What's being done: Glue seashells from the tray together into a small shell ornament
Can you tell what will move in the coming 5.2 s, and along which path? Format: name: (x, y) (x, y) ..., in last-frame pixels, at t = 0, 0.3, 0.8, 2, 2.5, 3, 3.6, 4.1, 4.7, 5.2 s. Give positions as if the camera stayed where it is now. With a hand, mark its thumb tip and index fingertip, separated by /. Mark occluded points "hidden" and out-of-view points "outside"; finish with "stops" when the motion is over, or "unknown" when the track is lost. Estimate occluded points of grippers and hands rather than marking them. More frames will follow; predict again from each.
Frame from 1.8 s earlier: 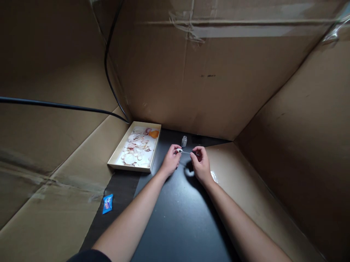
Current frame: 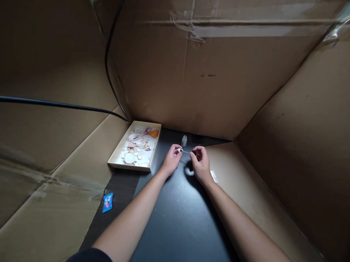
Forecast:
small white seashell: (179, 150) (180, 149) (180, 149) (137, 144) hidden hidden hidden hidden hidden hidden
left hand: (183, 152)/(182, 149) (182, 152)/(181, 149) (182, 152)/(182, 148) (138, 148)/(141, 143) (132, 155)/(136, 153) (132, 154)/(137, 148) (140, 158)/(144, 154) (137, 153)/(140, 154) (146, 151)/(140, 153) (141, 147)/(140, 151)

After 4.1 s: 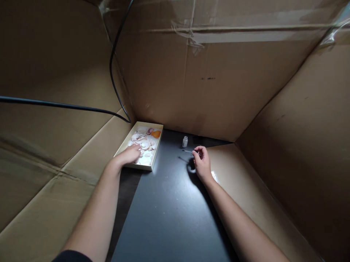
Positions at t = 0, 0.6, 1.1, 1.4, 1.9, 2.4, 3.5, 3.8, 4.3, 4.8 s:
ribbed white and brown scallop shell: hidden hidden hidden hidden hidden hidden hidden (141, 145) (181, 150) (181, 149)
left hand: (139, 152)/(142, 153) (147, 150)/(142, 153) (143, 146)/(142, 150) (143, 146)/(142, 151) (149, 159)/(150, 164) (144, 151)/(147, 150) (142, 162)/(142, 159) (147, 147)/(144, 148) (179, 146)/(183, 145) (180, 144)/(183, 145)

